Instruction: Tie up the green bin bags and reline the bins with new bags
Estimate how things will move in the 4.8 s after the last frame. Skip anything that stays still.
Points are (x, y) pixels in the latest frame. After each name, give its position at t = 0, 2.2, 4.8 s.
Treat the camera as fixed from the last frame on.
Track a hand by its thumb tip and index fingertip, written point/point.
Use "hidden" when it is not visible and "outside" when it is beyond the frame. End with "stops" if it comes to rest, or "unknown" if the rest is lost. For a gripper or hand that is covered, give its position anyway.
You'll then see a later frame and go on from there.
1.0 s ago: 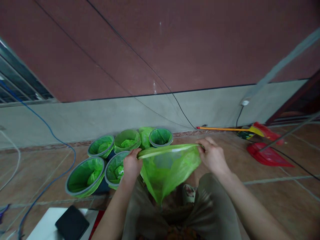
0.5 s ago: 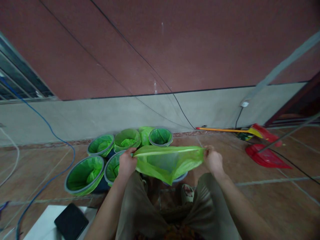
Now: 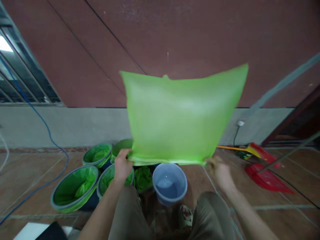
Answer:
green plastic bin bag: (179, 119) (132, 200) (156, 177)
left hand: (130, 158)/(131, 152) (108, 209)/(108, 204) (144, 171)/(145, 164)

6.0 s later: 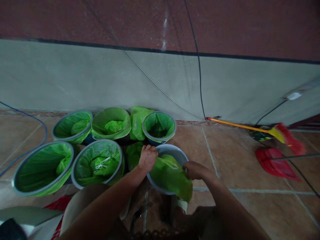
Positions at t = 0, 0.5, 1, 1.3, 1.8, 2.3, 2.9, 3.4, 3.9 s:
green plastic bin bag: (171, 175) (169, 175) (165, 176) (164, 177) (168, 174) (168, 177) (170, 172) (169, 172) (170, 175)
left hand: (155, 157)/(158, 161) (157, 157)/(163, 156) (167, 159)/(166, 164) (166, 155)/(167, 163) (161, 158)/(160, 164) (161, 165)/(162, 166) (148, 160)/(148, 163) (141, 159)/(142, 156) (159, 157)/(158, 159)
right hand: (188, 177)/(184, 174) (173, 164)/(170, 157) (166, 164)/(164, 163) (165, 160)/(163, 163) (174, 159)/(175, 163) (176, 160)/(175, 165) (185, 159)/(180, 148) (181, 156)/(179, 159) (181, 158)/(181, 149)

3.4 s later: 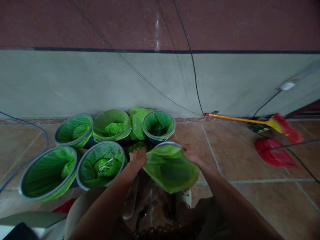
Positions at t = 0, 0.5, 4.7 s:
left hand: (143, 157)/(145, 154) (161, 154)/(160, 156) (153, 149)/(154, 150)
right hand: (182, 151)/(181, 155) (182, 154)/(181, 145) (188, 155)/(188, 146)

